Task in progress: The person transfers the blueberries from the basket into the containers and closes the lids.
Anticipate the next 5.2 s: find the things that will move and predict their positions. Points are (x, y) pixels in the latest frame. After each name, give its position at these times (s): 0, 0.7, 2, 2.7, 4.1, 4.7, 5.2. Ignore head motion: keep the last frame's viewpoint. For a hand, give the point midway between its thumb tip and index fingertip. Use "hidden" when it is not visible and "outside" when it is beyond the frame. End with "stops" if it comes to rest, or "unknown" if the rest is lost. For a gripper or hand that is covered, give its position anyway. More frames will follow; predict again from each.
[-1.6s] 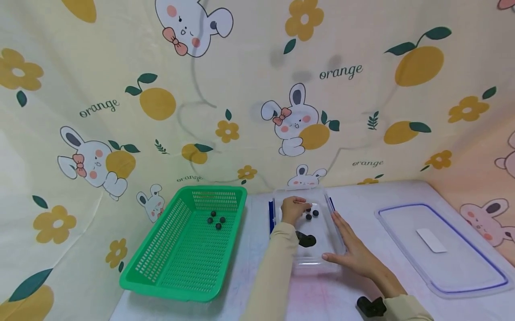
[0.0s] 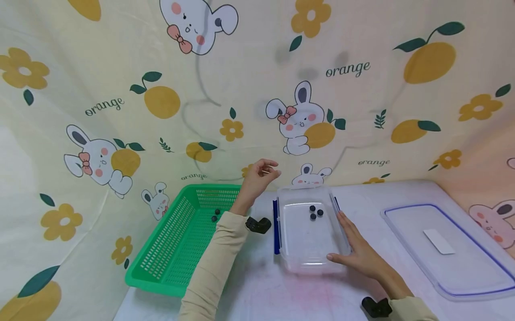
dark blueberry: (222, 225) (222, 225) (222, 225) (223, 225) (220, 216) (221, 201) (226, 193)
left hand: (284, 169) (239, 172) (224, 209) (227, 220) (224, 213) (226, 200) (231, 192)

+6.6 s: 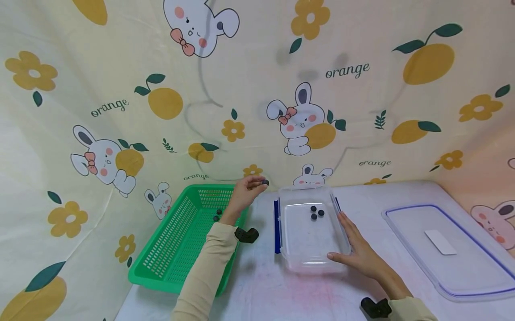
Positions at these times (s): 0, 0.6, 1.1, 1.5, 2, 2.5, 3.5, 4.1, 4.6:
dark blueberry: (266, 182) (292, 183) (306, 189) (311, 189) (309, 195) (311, 204) (313, 206) hidden hidden
left hand: (271, 183) (296, 183) (311, 189) (316, 190) (314, 196) (316, 206) (318, 212) (318, 205) (318, 192)

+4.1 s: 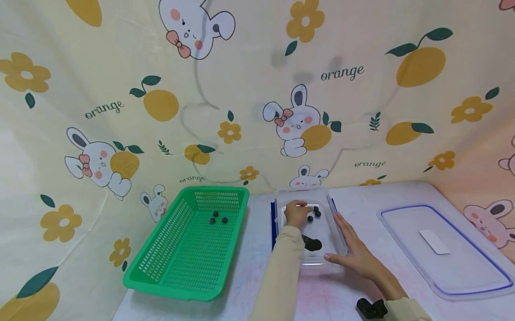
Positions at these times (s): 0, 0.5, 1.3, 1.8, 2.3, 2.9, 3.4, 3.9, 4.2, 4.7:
left hand: (314, 206) (314, 193) (301, 187) (283, 188) (258, 188) (222, 189) (216, 198) (216, 210) (217, 217) (217, 221)

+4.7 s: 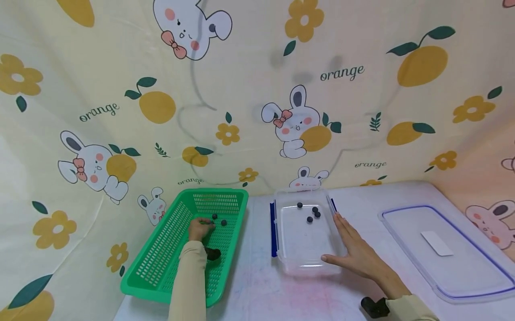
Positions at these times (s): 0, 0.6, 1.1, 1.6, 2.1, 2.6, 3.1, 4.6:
dark blueberry: (212, 223) (212, 216) (214, 205) (219, 202) (234, 198) (255, 196) (279, 191) (307, 196)
left hand: (216, 224) (215, 215) (218, 205) (225, 202) (239, 196) (260, 196) (283, 191) (312, 195)

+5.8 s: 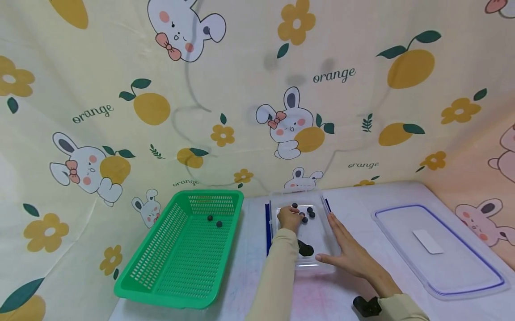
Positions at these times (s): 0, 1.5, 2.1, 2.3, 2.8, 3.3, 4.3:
left hand: (306, 215) (311, 183) (296, 177) (285, 177) (248, 176) (220, 182) (216, 210)

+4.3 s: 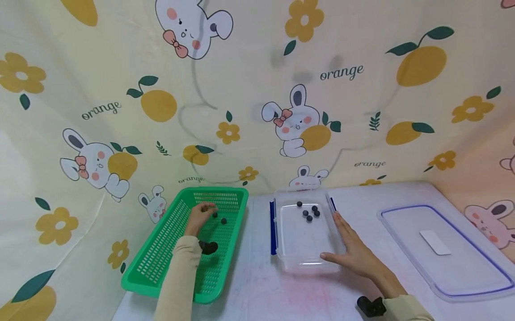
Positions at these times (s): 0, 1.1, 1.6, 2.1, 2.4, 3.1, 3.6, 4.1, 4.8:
dark blueberry: (224, 221) (225, 221) (225, 221) (221, 214) (219, 208) (227, 196) (242, 187) (272, 181) (303, 182)
left hand: (221, 207) (229, 219) (229, 221) (226, 212) (225, 205) (232, 194) (249, 188) (277, 182) (307, 182)

